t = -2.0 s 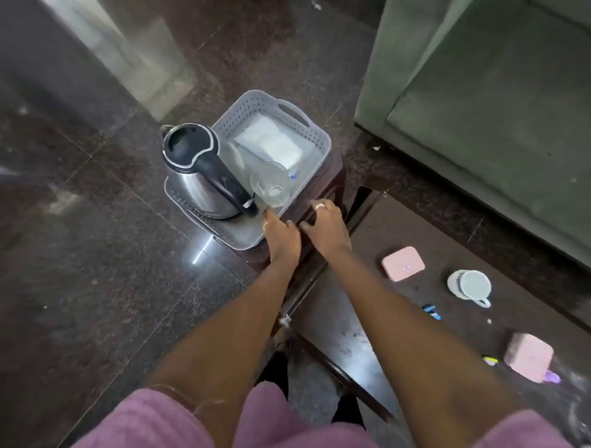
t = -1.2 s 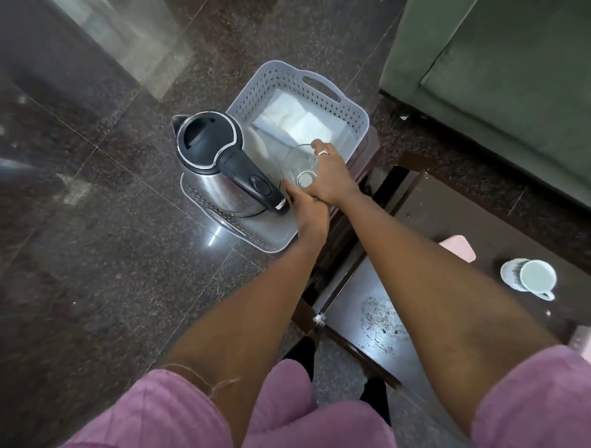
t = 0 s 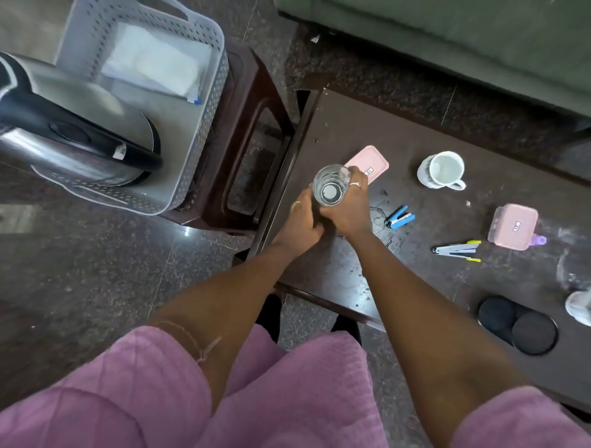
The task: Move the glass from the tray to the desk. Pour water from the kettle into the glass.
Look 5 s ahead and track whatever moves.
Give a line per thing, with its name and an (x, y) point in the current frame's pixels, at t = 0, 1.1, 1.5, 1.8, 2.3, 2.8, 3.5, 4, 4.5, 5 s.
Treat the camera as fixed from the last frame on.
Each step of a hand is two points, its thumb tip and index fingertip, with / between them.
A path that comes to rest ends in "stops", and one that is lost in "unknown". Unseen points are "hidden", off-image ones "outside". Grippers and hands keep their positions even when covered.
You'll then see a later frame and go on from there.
steel kettle with black handle: (69, 125) (65, 130) (62, 128) (19, 101) (191, 79) (434, 182) (407, 220) (403, 228) (407, 230) (403, 225)
left hand: (318, 223)/(313, 186) (171, 213)/(137, 198) (182, 219)/(138, 199) (184, 233)/(136, 199) (196, 235)/(173, 196) (321, 219)/(291, 170) (338, 216)/(330, 165) stops
right hand: (319, 206)/(345, 172) (51, 155)/(87, 140) (56, 147)/(64, 141) outside/(18, 111) (196, 79)/(233, 84) (484, 187)/(489, 178) (417, 219)/(445, 213) (405, 224)/(435, 213) (403, 219)/(430, 199) (399, 216)/(424, 198)

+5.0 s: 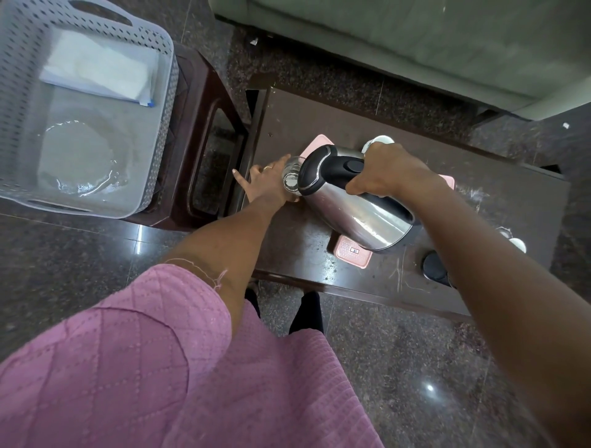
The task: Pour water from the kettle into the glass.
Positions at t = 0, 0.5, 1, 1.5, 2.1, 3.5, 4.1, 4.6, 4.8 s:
steel kettle with black handle: (355, 198) (355, 202) (356, 204) (359, 208) (357, 210) (362, 210) (359, 211) stops
left hand: (300, 197)/(288, 151) (297, 197)/(290, 154) (298, 195)/(289, 156) (296, 194)/(288, 157) (293, 192)/(284, 157) (297, 197)/(284, 157) (300, 206)/(280, 169) stops
right hand: (351, 188)/(367, 171) (353, 191)/(368, 180) (354, 193)/(370, 184) (356, 194)/(371, 188) (352, 193)/(367, 184) (360, 191)/(371, 183) (354, 191)/(364, 179) (352, 187)/(363, 177) (351, 187)/(360, 170)

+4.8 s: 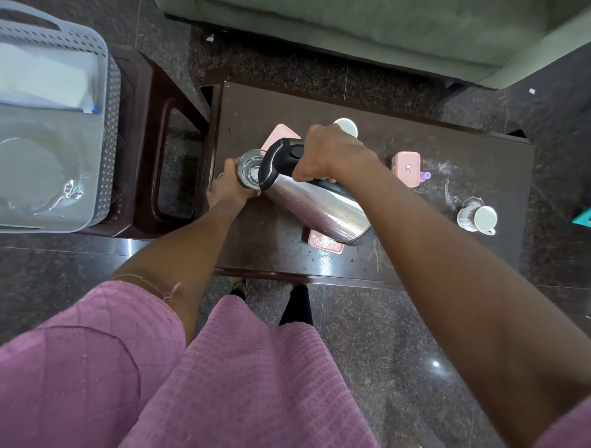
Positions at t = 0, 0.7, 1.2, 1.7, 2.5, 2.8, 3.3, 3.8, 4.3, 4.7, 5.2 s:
steel kettle with black handle: (313, 192) (314, 192) (317, 193) (319, 194) (325, 195) (324, 195) (323, 196) (322, 195) (319, 196) (314, 202) (257, 197)
left hand: (261, 191)/(239, 164) (264, 190)/(236, 156) (263, 190)/(237, 159) (263, 190)/(237, 160) (265, 190)/(237, 161) (265, 191)/(237, 162) (263, 191)/(238, 162) (263, 191)/(237, 163) (263, 190)/(237, 162) (236, 187)/(223, 168) (92, 175)/(92, 145)
right hand: (304, 172)/(311, 154) (302, 164)/(308, 149) (304, 164)/(312, 157) (307, 166)/(310, 159) (309, 166)/(309, 162) (308, 165)/(310, 161) (305, 167)/(308, 162) (302, 164)/(303, 160) (305, 165)/(307, 160) (312, 187)/(324, 181) (268, 208)/(278, 201)

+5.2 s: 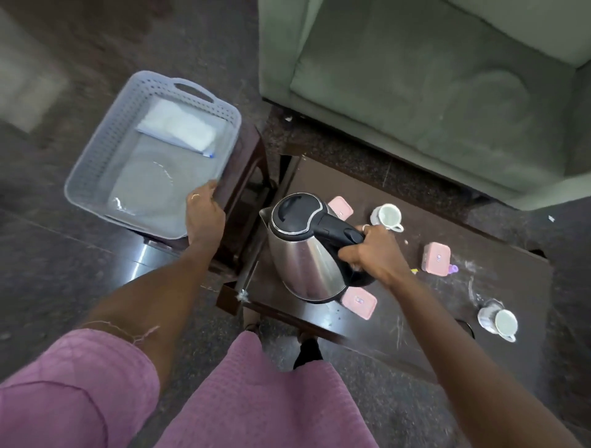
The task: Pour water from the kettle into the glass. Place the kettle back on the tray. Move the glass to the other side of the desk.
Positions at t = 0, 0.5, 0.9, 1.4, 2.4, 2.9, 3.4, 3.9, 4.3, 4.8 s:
clear drinking glass: (310, 224) (310, 224) (310, 224) (310, 224) (309, 222) (341, 243) (466, 239) (465, 236) (435, 232) (428, 232)
steel kettle with black handle: (309, 248) (196, 175) (146, 157) (137, 161) (114, 174) stops
small pink lidded box: (437, 259) (437, 259) (437, 259) (437, 259) (437, 259) (437, 259) (437, 259) (431, 262) (417, 268) (413, 267)
left hand: (204, 201)/(211, 180) (116, 223)/(89, 209) (115, 226)/(92, 213) (118, 227)/(95, 217) (253, 238)/(246, 231) (307, 250)/(305, 238) (420, 244)/(413, 234) (429, 267)/(416, 247) (411, 268)/(400, 251) (404, 267)/(392, 252)
right hand: (343, 258)/(348, 255) (215, 191)/(228, 186) (146, 180)/(153, 176) (141, 181)/(147, 177) (293, 241)/(307, 205) (330, 261)/(338, 226) (453, 253)/(469, 221) (456, 246)/(471, 218) (427, 243)/(439, 215) (419, 243)/(433, 217)

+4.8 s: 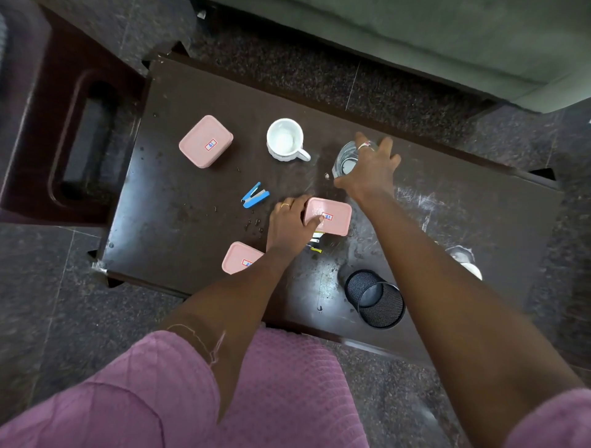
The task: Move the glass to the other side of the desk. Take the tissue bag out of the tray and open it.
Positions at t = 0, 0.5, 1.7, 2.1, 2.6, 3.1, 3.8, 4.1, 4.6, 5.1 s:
clear tissue bag with blue zip: outside outside outside outside outside outside (282, 164) (287, 190) (219, 212) (156, 221)
left hand: (319, 215)/(306, 196) (319, 217)/(309, 194) outside outside outside outside (244, 192)/(246, 173) (242, 202)/(241, 194) (201, 172)/(201, 161) (161, 172)/(162, 156)
right hand: (334, 179)/(357, 135) (337, 170)/(364, 128) outside outside outside outside (287, 165)/(273, 163) (291, 183)/(276, 183) (255, 183)/(299, 171) (182, 166)/(180, 148)

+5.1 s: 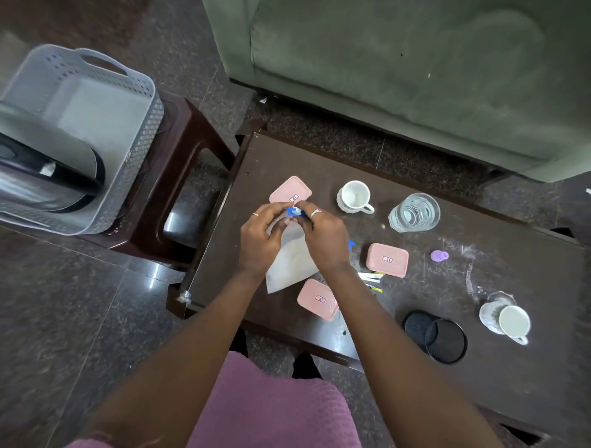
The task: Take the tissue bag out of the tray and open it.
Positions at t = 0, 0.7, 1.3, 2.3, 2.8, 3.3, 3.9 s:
clear tissue bag with blue zip: (294, 251) (291, 234) (299, 229) (346, 250) (344, 255) (330, 244) (322, 241)
left hand: (283, 216)/(284, 205) (279, 195)/(281, 192) (305, 189)/(305, 181) (357, 244)/(351, 251) (372, 264)/(363, 272) (342, 247)/(333, 257) (303, 226)/(300, 235)
right hand: (299, 212)/(297, 200) (335, 227)/(333, 221) (336, 227)/(335, 223) (381, 270)/(388, 261) (366, 272)/(356, 272) (335, 252)/(335, 253) (313, 239)/(313, 239)

